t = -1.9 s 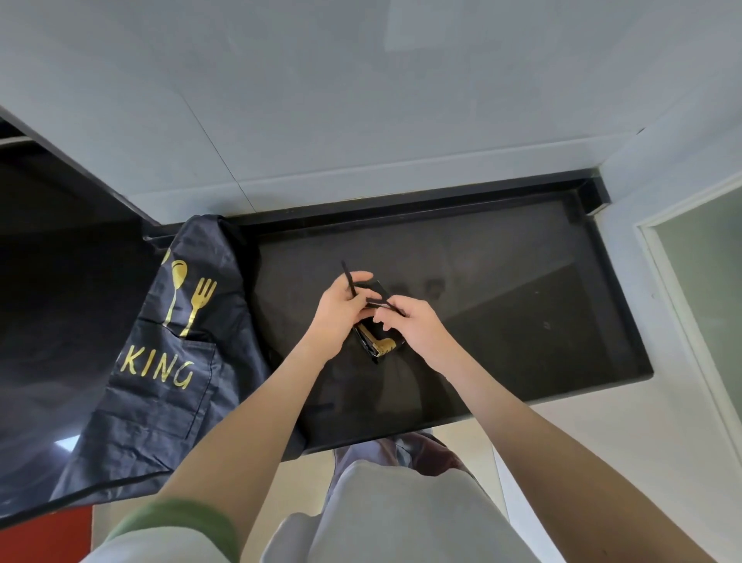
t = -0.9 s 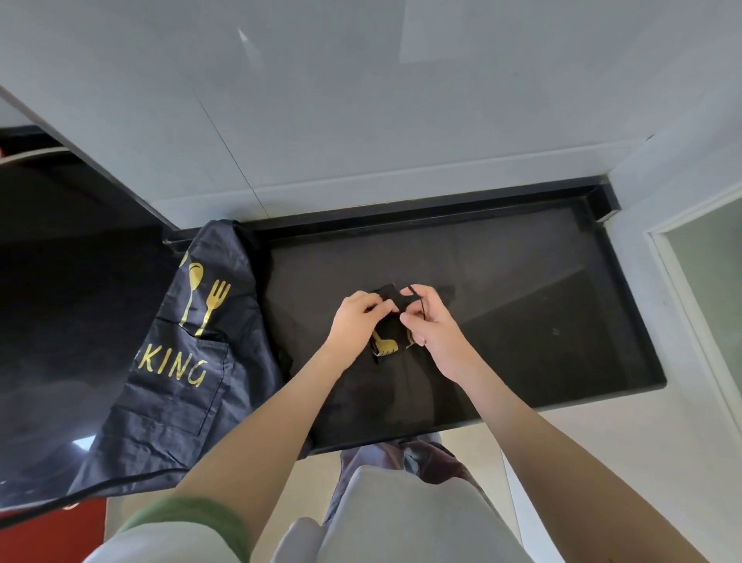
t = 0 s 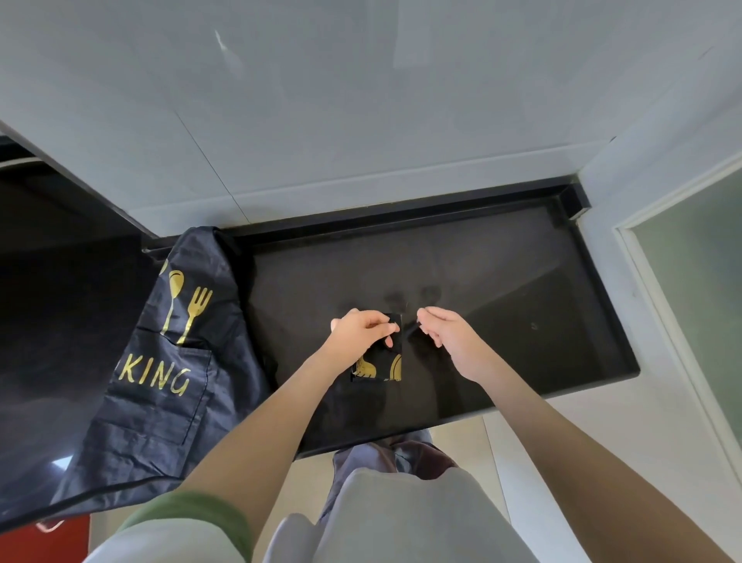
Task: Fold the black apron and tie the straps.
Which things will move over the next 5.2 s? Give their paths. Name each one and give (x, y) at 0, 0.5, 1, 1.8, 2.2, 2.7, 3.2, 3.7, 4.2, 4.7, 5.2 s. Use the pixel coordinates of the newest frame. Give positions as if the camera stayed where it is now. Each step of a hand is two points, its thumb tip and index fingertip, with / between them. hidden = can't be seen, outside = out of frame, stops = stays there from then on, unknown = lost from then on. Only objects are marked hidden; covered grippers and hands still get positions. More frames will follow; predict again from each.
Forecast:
small folded black apron with gold print: (378, 351) (378, 350) (377, 350) (376, 354) (379, 356) (386, 355) (385, 354) (383, 350) (386, 320) (397, 279) (387, 171)
left hand: (390, 321)/(393, 336) (387, 325)/(397, 332) (382, 317)/(392, 330) (382, 316)/(390, 332) (390, 337)/(390, 332) (385, 324)/(380, 324) (369, 368)/(381, 350) (368, 349)/(367, 348) (399, 360)/(375, 313) (387, 281)/(380, 265) (366, 142)/(375, 169)
right hand: (418, 310)/(417, 332) (392, 327)/(388, 322) (389, 327)/(395, 330) (396, 337)/(383, 335) (396, 338)/(402, 343) (388, 321)/(393, 344) (395, 335)/(387, 340) (406, 329)/(402, 334) (410, 300)/(406, 303) (404, 261)/(414, 252) (397, 154)/(404, 171)

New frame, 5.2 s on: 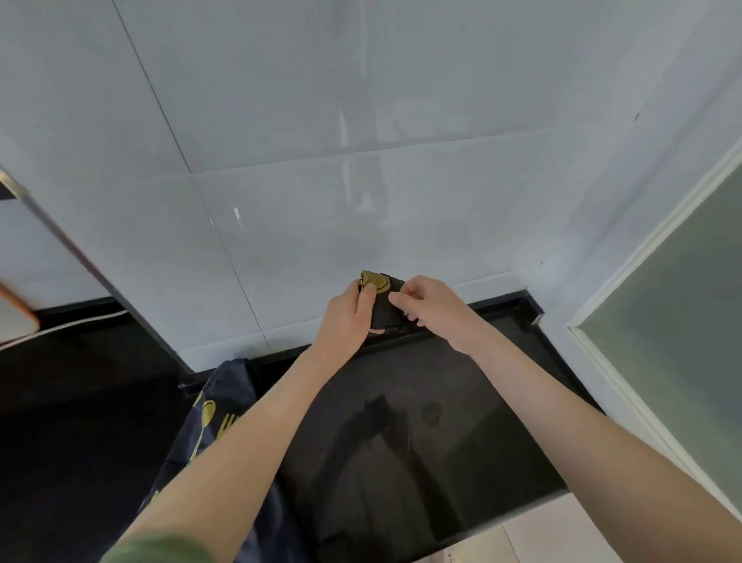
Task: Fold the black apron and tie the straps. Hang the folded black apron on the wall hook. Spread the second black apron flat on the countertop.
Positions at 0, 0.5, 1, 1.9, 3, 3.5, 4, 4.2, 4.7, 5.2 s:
small folded black apron with gold print: (385, 302) (474, 84) hidden hidden hidden hidden hidden hidden hidden hidden
large black apron with gold COOKING print: (220, 435) (220, 435) (220, 435) (220, 435) (220, 435) (220, 435) (220, 435) outside outside outside
left hand: (367, 284)/(374, 300) (413, 65)/(435, 91) unknown
right hand: (390, 290)/(395, 300) (479, 89)/(469, 95) unknown

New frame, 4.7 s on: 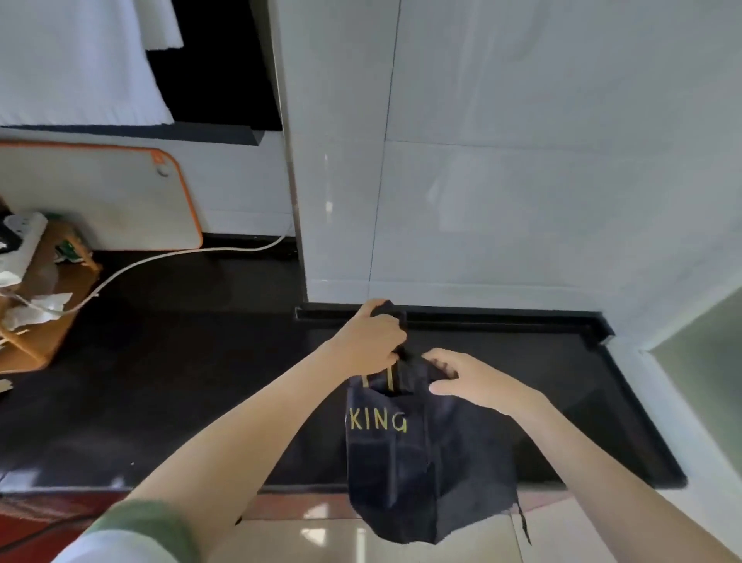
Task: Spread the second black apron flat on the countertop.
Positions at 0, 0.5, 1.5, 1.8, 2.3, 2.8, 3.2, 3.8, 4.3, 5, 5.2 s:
large black apron with gold COOKING print: (420, 441) outside outside outside outside outside outside outside outside outside outside
left hand: (397, 349)/(393, 342) (438, 533)/(409, 506) (480, 467)/(457, 482) (485, 500)/(466, 479) outside/(515, 498) (513, 532)/(487, 557) (458, 525)/(434, 539) (504, 558)/(492, 555) outside (554, 504)/(531, 531) (492, 500)/(468, 544)
right hand: (429, 387)/(415, 366) (560, 480)/(572, 483) (564, 494)/(592, 523) (574, 547)/(567, 520) (629, 554)/(584, 532) outside/(616, 562) (614, 546)/(633, 552) (617, 515)/(584, 522) (598, 519)/(571, 513) (559, 542)/(553, 529) (587, 547)/(570, 536)

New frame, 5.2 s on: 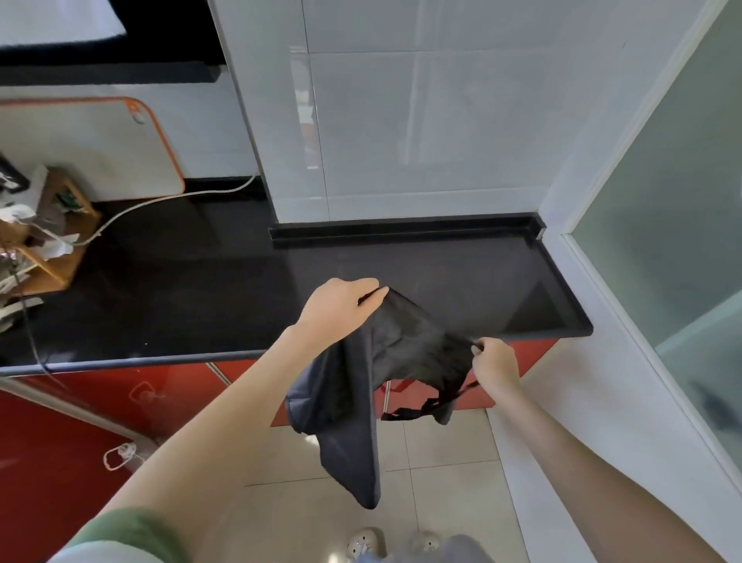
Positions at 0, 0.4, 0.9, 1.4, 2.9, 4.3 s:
large black apron with gold COOKING print: (371, 371) (367, 355) (383, 340) (409, 354) (334, 293) (345, 303)
left hand: (382, 287)/(357, 302) (364, 278)/(346, 294) (342, 329)/(335, 314) (336, 302)/(321, 295) (344, 255)/(342, 247) (369, 284)/(376, 249)
right hand: (482, 350)/(474, 350) (453, 303)/(445, 308) (476, 308)/(451, 290) (511, 291)/(500, 292) (370, 254)/(376, 237) (489, 301)/(474, 273)

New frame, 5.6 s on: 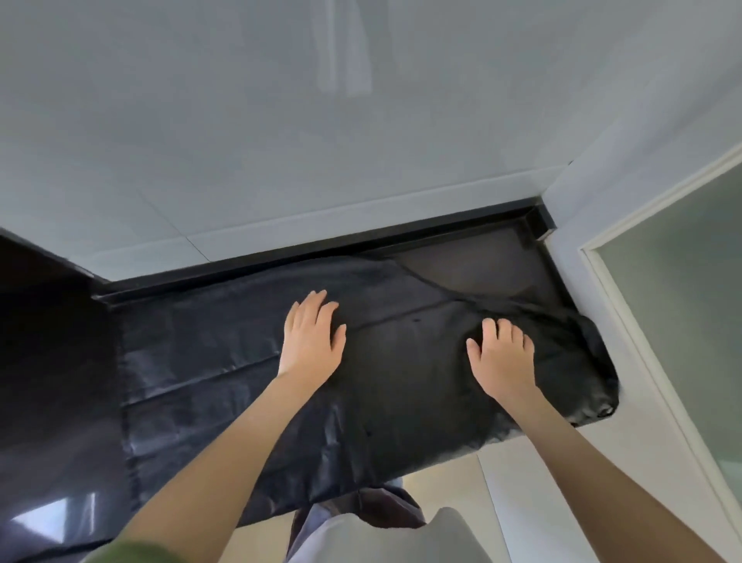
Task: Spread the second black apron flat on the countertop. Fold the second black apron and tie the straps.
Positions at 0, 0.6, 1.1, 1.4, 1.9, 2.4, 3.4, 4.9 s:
large black apron with gold COOKING print: (354, 383) (345, 375) (342, 377) (349, 382) (334, 404) (350, 437) (356, 434) (345, 394)
left hand: (342, 323)/(333, 298) (266, 324)/(223, 272) (260, 317)/(229, 256) (236, 304)/(240, 290) (194, 287)/(207, 268) (251, 368)/(243, 402) (279, 423)/(267, 401) (213, 346)/(212, 303)
right hand: (474, 349)/(489, 336) (384, 271)/(375, 276) (388, 255)/(380, 252) (413, 292)/(403, 289) (398, 310)/(389, 294) (426, 302)/(410, 332) (410, 329)/(410, 333) (382, 304)/(392, 306)

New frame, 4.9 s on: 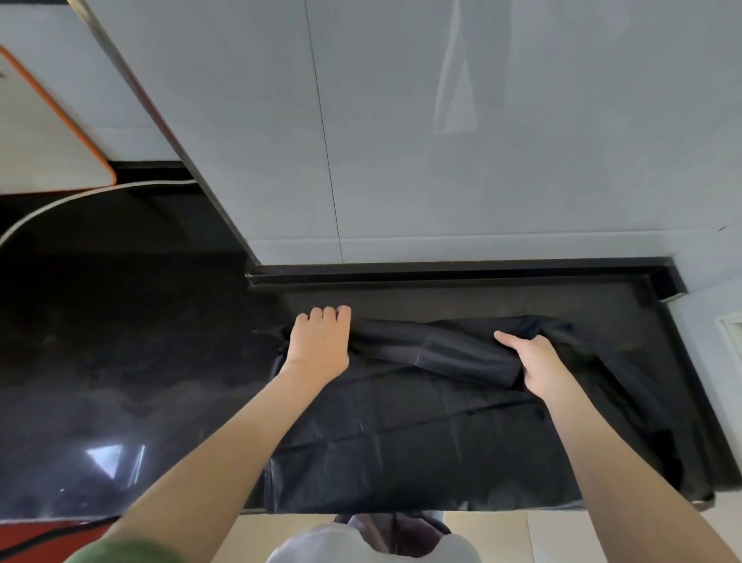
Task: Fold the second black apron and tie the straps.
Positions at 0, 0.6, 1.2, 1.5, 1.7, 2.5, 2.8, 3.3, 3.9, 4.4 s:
large black apron with gold COOKING print: (446, 412) (473, 423) (457, 428) (456, 428) (451, 425) (443, 421) (443, 422) (445, 424) (435, 419) (423, 396)
left hand: (338, 339)/(342, 301) (325, 375)/(297, 359) (329, 322)/(313, 347) (304, 359)/(316, 346) (320, 354)/(319, 346) (381, 363)/(373, 317) (376, 348)/(378, 325) (370, 346)/(378, 327) (366, 374)/(353, 318) (373, 373)/(373, 335)
right hand: (491, 333)/(497, 338) (494, 340)/(551, 353) (424, 346)/(429, 339) (426, 346)/(434, 343) (426, 346)/(433, 341) (454, 365)/(460, 319) (512, 349)/(521, 369) (527, 351)/(524, 367) (447, 402)/(467, 363) (444, 357)/(458, 320)

